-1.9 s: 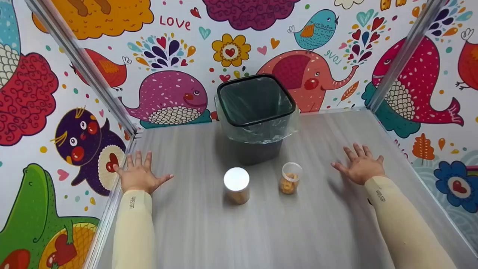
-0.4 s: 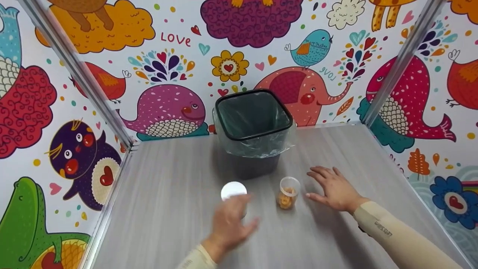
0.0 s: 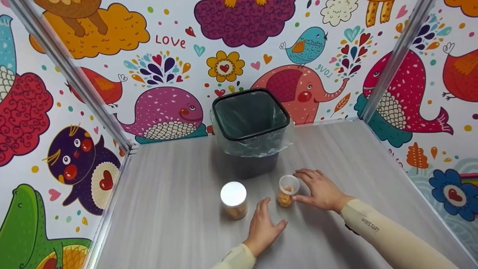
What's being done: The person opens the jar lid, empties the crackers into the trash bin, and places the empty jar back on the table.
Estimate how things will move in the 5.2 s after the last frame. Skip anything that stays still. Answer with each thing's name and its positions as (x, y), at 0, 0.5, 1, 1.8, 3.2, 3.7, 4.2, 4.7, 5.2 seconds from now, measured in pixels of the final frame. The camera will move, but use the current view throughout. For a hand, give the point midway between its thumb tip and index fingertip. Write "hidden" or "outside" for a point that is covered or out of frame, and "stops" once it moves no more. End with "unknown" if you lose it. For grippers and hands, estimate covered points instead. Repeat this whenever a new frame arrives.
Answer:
left hand: (278, 212) (285, 198) stops

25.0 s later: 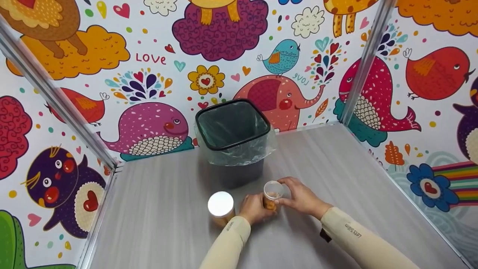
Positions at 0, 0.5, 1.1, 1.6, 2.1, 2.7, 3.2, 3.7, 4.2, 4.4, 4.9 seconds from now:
clear plastic jar lid: (273, 190) (273, 190) (274, 190) (273, 189) (274, 190) (274, 189) (273, 189) (275, 187) (295, 178) (301, 185) (301, 197)
right hand: (276, 195) (277, 194) (276, 195) (276, 194) (276, 195) (276, 194) (274, 195) (275, 193) (295, 183) (300, 190) (302, 202)

